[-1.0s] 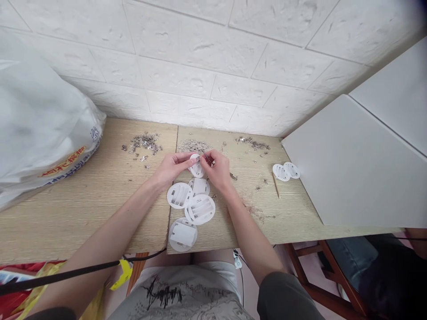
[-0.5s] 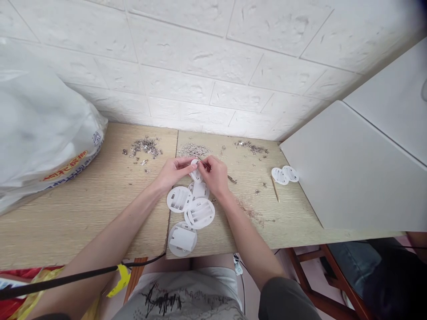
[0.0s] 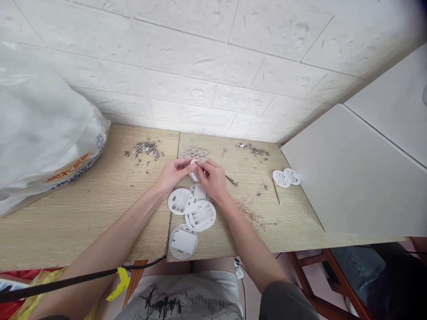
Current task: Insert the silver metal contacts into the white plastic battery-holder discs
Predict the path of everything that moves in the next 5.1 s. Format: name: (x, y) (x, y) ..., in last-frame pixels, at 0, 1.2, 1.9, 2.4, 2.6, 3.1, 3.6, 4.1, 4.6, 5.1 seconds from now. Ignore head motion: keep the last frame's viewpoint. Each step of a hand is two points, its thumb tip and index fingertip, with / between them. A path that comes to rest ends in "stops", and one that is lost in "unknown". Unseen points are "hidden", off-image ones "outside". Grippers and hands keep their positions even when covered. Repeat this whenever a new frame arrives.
left hand: (199, 165)/(198, 160) (189, 152)/(195, 159) (188, 153)/(195, 162) (191, 156)/(192, 168) (193, 159)/(192, 170) (196, 160)/(196, 169) (196, 160)/(194, 170) (191, 154)/(192, 163) (194, 170)/(194, 166) (189, 169)/(194, 168)

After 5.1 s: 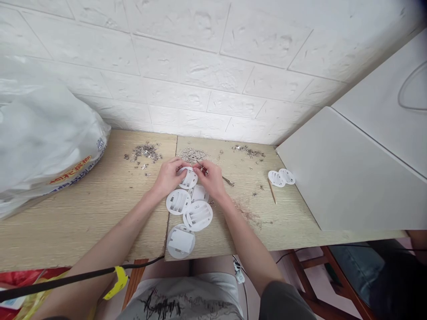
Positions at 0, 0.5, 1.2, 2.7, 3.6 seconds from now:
left hand: (186, 170)/(191, 169) (182, 174)/(185, 171) (183, 177)/(186, 177) (182, 174)/(184, 170) (182, 174)/(184, 174)
right hand: (195, 168)/(193, 170) (200, 165)/(197, 167) (198, 166)/(196, 169) (199, 168)/(192, 162) (214, 167)/(210, 163)

